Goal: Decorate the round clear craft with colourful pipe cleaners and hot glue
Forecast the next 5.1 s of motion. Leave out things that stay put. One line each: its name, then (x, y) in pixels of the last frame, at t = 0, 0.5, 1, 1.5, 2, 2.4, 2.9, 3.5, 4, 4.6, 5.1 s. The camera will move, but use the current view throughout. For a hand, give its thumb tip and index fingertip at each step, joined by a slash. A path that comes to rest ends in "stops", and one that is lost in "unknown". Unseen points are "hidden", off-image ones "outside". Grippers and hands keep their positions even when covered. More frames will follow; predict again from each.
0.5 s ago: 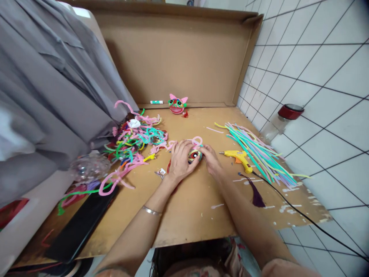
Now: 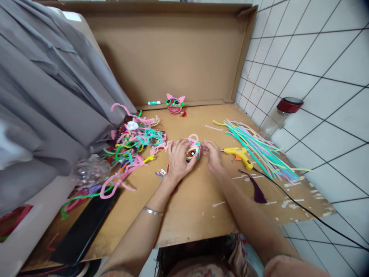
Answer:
yellow hot glue gun: (240, 154) (240, 154) (240, 154) (241, 154) (232, 133) (221, 141) (222, 141) (228, 151) stops
left hand: (196, 154)/(192, 145) (195, 153)/(192, 144) (185, 147)/(190, 144) (183, 144)/(185, 144) (184, 145)/(183, 146) (181, 144)/(181, 147) (185, 145)/(185, 145) (190, 146)/(190, 145) (191, 147)/(191, 147) (193, 147)/(194, 146) (172, 153)/(172, 152)
right hand: (204, 142)/(204, 145) (202, 147)/(203, 152) (222, 147)/(225, 146) (231, 151)/(234, 152) (230, 140)/(238, 135) (218, 147)/(223, 143) (220, 147)/(227, 143) (207, 143)/(206, 138) (195, 148)/(194, 140) (198, 148)/(197, 141) (201, 147)/(200, 142)

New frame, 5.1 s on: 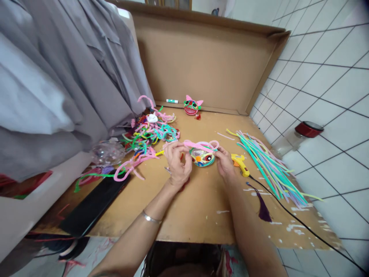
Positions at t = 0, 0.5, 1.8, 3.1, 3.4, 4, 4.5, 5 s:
round pipe-cleaner animal head with pink loop ears: (202, 155) (204, 154) (197, 155) stops
left hand: (187, 153)/(187, 152) (196, 159)/(195, 153) (200, 151)/(193, 148) (190, 147)/(187, 150) (189, 147)/(186, 151) (188, 147)/(186, 150) (193, 149)/(187, 150) (201, 157)/(190, 144)
right hand: (214, 153)/(213, 147) (216, 153)/(215, 148) (208, 159)/(209, 152) (204, 158)/(205, 151) (204, 158)/(205, 150) (203, 159)/(205, 150) (205, 161)/(207, 150) (212, 153)/(213, 150)

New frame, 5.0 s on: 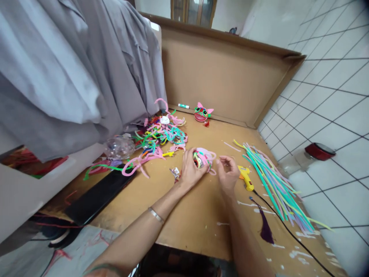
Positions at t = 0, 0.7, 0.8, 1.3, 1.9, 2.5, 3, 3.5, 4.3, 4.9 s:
round pipe-cleaner animal head with pink loop ears: (202, 159) (205, 159) (205, 159) (206, 160) (203, 162) (202, 161) (198, 153) (194, 152) (200, 158) (202, 155)
left hand: (207, 163)/(197, 149) (206, 162)/(204, 152) (206, 162)/(204, 152) (205, 167)/(207, 153) (207, 159)/(201, 151) (204, 158)/(197, 152) (191, 146)/(193, 148) (183, 145)/(193, 146) (192, 152)/(201, 152) (195, 151)/(196, 150)
right hand: (218, 161)/(219, 158) (208, 163)/(204, 162) (208, 163)/(204, 162) (210, 162)/(207, 163) (210, 161)/(206, 161) (211, 162)/(206, 158) (235, 160)/(229, 165) (215, 158)/(219, 154) (214, 162)/(215, 153) (223, 158)/(223, 158)

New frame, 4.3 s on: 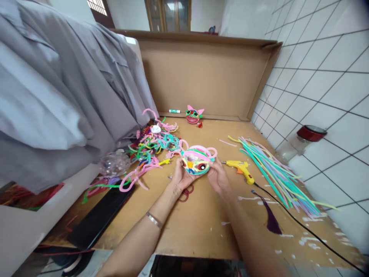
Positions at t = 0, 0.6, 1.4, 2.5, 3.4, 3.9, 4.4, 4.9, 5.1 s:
left hand: (187, 157)/(197, 154) (189, 155)/(191, 153) (194, 158)/(192, 152) (195, 159)/(191, 152) (200, 162)/(191, 151) (195, 157)/(193, 153) (181, 154)/(191, 152) (183, 156)/(193, 155) (184, 156)/(194, 155)
right hand: (209, 162)/(209, 154) (218, 157)/(219, 156) (209, 162)/(207, 160) (209, 163)/(205, 158) (209, 163)/(204, 162) (209, 164)/(203, 157) (219, 165)/(215, 154) (210, 169)/(205, 158) (210, 168)/(205, 159)

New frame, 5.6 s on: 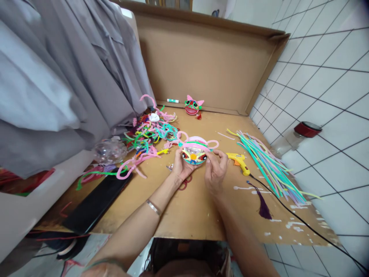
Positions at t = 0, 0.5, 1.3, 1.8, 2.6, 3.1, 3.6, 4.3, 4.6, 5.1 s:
left hand: (185, 146)/(194, 145) (188, 146)/(195, 143) (193, 150)/(192, 143) (197, 153)/(190, 143) (184, 144)/(190, 142) (180, 147)/(194, 146) (186, 149)/(198, 151) stops
right hand: (210, 161)/(205, 152) (212, 159)/(206, 152) (210, 161)/(203, 154) (208, 162)/(202, 154) (218, 156)/(218, 157) (209, 155)/(211, 154) stops

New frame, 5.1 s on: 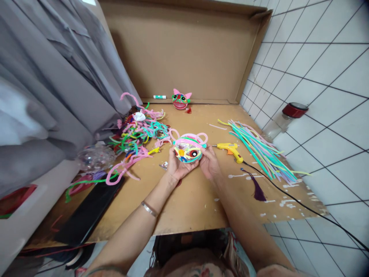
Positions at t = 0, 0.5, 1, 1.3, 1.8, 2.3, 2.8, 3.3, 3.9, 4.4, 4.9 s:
round pipe-cleaner animal head with pink loop ears: (189, 148) (189, 149) (189, 148) (190, 149) (188, 147) (190, 148) (195, 149) (190, 144) (193, 146) (197, 145) (194, 144)
left hand: (178, 145)/(190, 145) (177, 144)/(190, 145) (177, 144)/(190, 144) (179, 145)/(191, 145) (177, 145)/(190, 143) (178, 145)/(191, 144) (184, 146)/(194, 143) (186, 146)/(181, 141) (195, 153)/(182, 140) (201, 154)/(188, 140) (196, 151)/(183, 140)
right hand: (201, 149)/(204, 146) (201, 150)/(204, 147) (201, 148)/(203, 145) (203, 150)/(204, 145) (203, 148)/(203, 142) (202, 148)/(204, 143) (209, 145)/(205, 143) (205, 144)/(204, 144) (197, 148)/(201, 140) (200, 147)/(205, 137) (198, 147)/(204, 138)

